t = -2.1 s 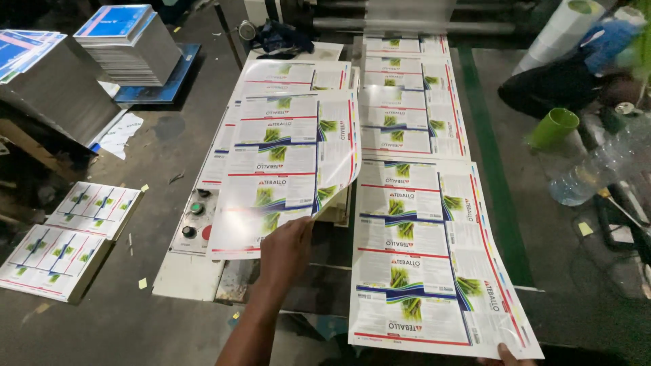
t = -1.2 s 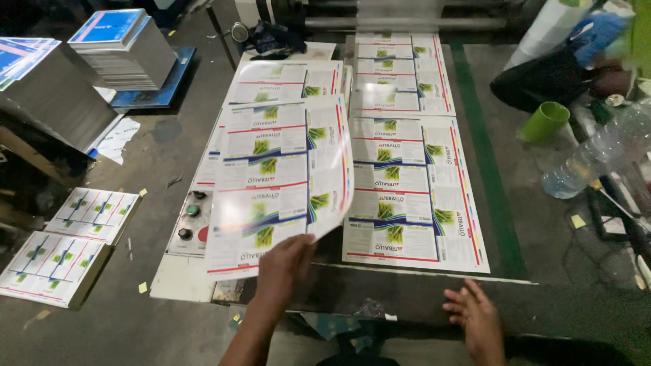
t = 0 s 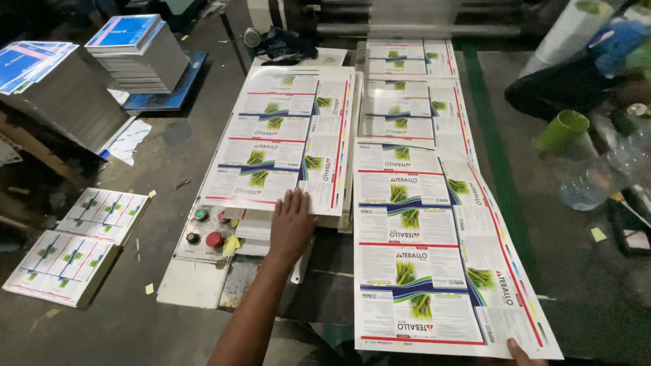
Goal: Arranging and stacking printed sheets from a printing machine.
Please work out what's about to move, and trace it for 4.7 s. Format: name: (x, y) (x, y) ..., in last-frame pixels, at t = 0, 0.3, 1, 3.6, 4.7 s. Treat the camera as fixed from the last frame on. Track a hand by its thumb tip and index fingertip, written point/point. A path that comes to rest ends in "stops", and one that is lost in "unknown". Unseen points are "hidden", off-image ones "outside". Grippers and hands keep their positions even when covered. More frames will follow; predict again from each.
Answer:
printed label sheet: (437, 244) (440, 262) (438, 232) (410, 59) (410, 59)
printed label sheet: (285, 137) (295, 135) (312, 164) hidden (408, 107)
printed label sheet: hidden hidden (301, 79) (293, 176) (334, 220)
left hand: (316, 217)/(304, 190) (301, 213)/(302, 204) (302, 246)/(302, 235) (312, 242)/(311, 236) (396, 311)/(393, 297)
right hand: (506, 337)/(515, 315) (510, 356)/(524, 333) (494, 328)/(492, 321) unknown

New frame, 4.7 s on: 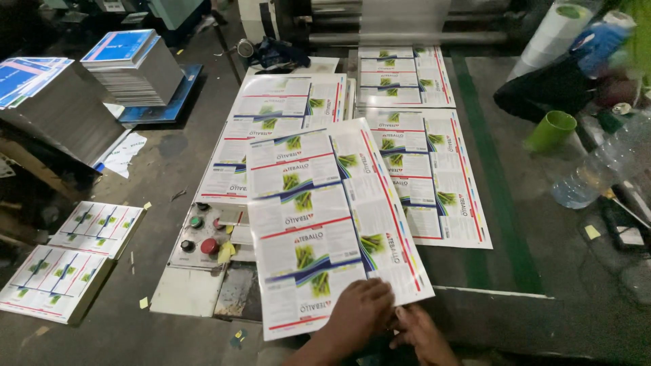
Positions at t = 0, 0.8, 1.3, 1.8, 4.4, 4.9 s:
printed label sheet: (328, 224) hidden hidden (420, 241) (389, 85) (389, 85)
printed label sheet: (280, 114) (280, 114) (262, 138) (263, 174) (423, 237) (411, 190)
printed label sheet: hidden hidden hidden (282, 94) (282, 94) (282, 140)
left hand: (391, 312)/(387, 298) (314, 224)/(293, 197) (289, 204)/(290, 203) (297, 250)/(296, 247) (314, 215)/(298, 194) (309, 210)/(298, 193)

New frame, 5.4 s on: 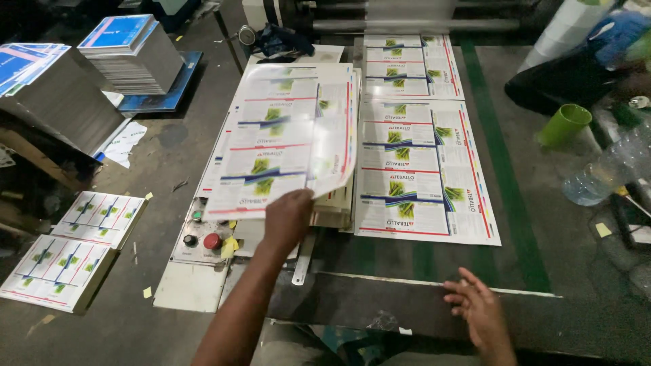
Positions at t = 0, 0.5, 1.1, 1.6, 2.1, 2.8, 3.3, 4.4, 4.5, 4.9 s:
printed label sheet: (285, 140) (358, 220) (442, 248) (429, 239) (438, 107) stops
printed label sheet: hidden (274, 129) (274, 129) (289, 141) (292, 142) (368, 226) (456, 245) (448, 247) (449, 237) (450, 204)
printed label sheet: hidden hidden hidden hidden hidden (285, 129) (285, 129) (306, 180) (310, 179) (318, 182)
left hand: (313, 203)/(312, 203) (393, 306)/(387, 281) (314, 222)/(300, 193) (296, 203)/(295, 206) (295, 205)/(296, 203) (386, 293)/(382, 271) (320, 220)/(300, 188) (309, 240)/(305, 235) (306, 242)/(303, 236) (304, 247)/(302, 240)
right hand: (465, 280)/(468, 271) (430, 296)/(426, 284) (511, 324)/(515, 307) (495, 329)/(497, 321) (488, 295)/(489, 291) (430, 298)/(423, 289) (512, 335)/(515, 318) (494, 336)/(494, 329) (491, 323)/(490, 320) (481, 273)/(477, 268)

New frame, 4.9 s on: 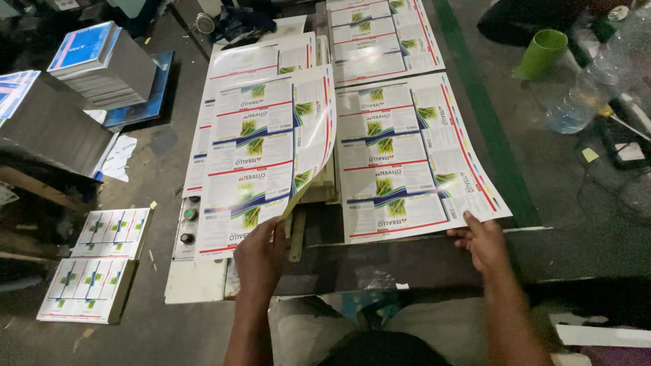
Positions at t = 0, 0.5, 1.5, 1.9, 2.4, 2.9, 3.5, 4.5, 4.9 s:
printed label sheet: (409, 156) (352, 50) stops
printed label sheet: (267, 158) (301, 184) (432, 198) (429, 205) (417, 206) (400, 144) (330, 62) stops
printed label sheet: (256, 61) (256, 61) (256, 61) (230, 124) (212, 169) (247, 157) (297, 180) (418, 192) (410, 181)
printed label sheet: hidden hidden hidden hidden (240, 66) (240, 66) (240, 66) (240, 66) (217, 125)
left hand: (281, 226)/(279, 219) (367, 261)/(365, 253) (297, 200)/(277, 172) (277, 186)/(276, 186) (293, 220)/(291, 221) (287, 226)/(286, 219) (366, 264)/(365, 252) (305, 193)/(283, 168) (285, 188)/(282, 184)
right hand: (468, 217)/(464, 213) (405, 263)/(399, 248) (522, 283)/(528, 264) (514, 286)/(519, 267) (494, 267)/(495, 246) (466, 199)/(462, 195) (394, 269)/(386, 248) (528, 234)/(523, 214) unknown

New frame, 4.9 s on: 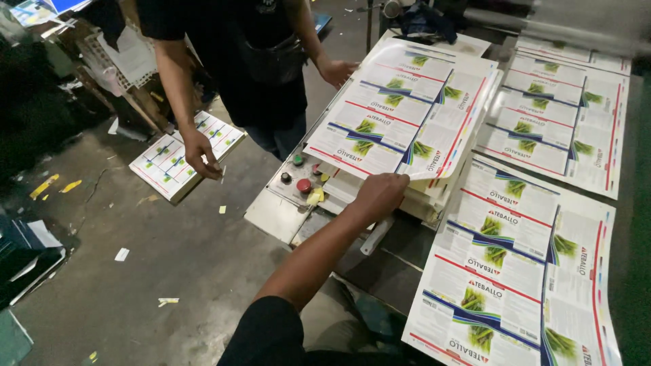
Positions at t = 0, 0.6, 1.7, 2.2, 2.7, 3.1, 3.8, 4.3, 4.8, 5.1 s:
printed label sheet: (530, 258) (544, 227) (591, 117) (591, 117) (591, 117) (591, 117) (591, 117) (591, 117) (591, 117) hidden
printed label sheet: (402, 107) (434, 138) (488, 233) (511, 260) (530, 283) (546, 233) outside stops
printed label sheet: hidden (408, 101) (408, 101) (408, 101) (411, 119) (419, 148) (458, 223) (534, 284) (543, 298) (530, 297)
printed label sheet: hidden hidden hidden hidden hidden (426, 96) (426, 96) (426, 96) (430, 105) (442, 132)
left hand: (400, 190)/(399, 185) (387, 215)/(390, 205) (429, 221)/(431, 205) (396, 194)/(393, 174) (391, 181)/(386, 184) (392, 218)/(390, 216) (461, 341)/(469, 325) (413, 199)/(409, 170) (401, 172)/(399, 175) (403, 196)/(400, 195)

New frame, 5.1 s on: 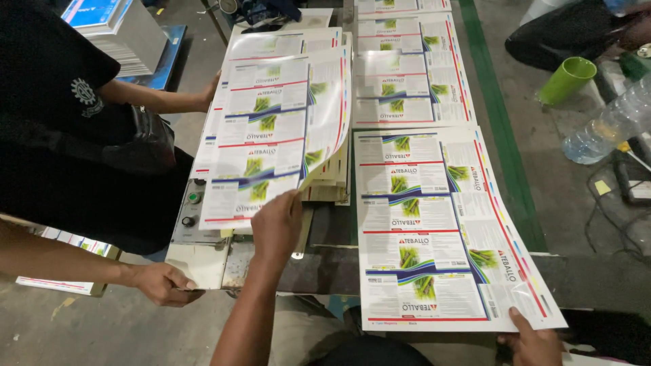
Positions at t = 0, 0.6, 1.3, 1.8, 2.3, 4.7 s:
printed label sheet: (442, 226) (421, 181) (410, 80) (410, 80) (410, 80) hidden
printed label sheet: (280, 134) (276, 153) (336, 209) (425, 213) (445, 222) (390, 65)
printed label sheet: (280, 44) (280, 44) (280, 44) (280, 44) (271, 105) hidden
left hand: (299, 195)/(298, 194) (301, 213)/(300, 209) (397, 299)/(398, 277) (310, 187)/(304, 164) (297, 179)/(295, 173) outside
right hand: (512, 312)/(522, 298) (481, 255)/(481, 247) (418, 278)/(410, 266) (507, 288)/(512, 268) (518, 306)/(525, 291) unknown

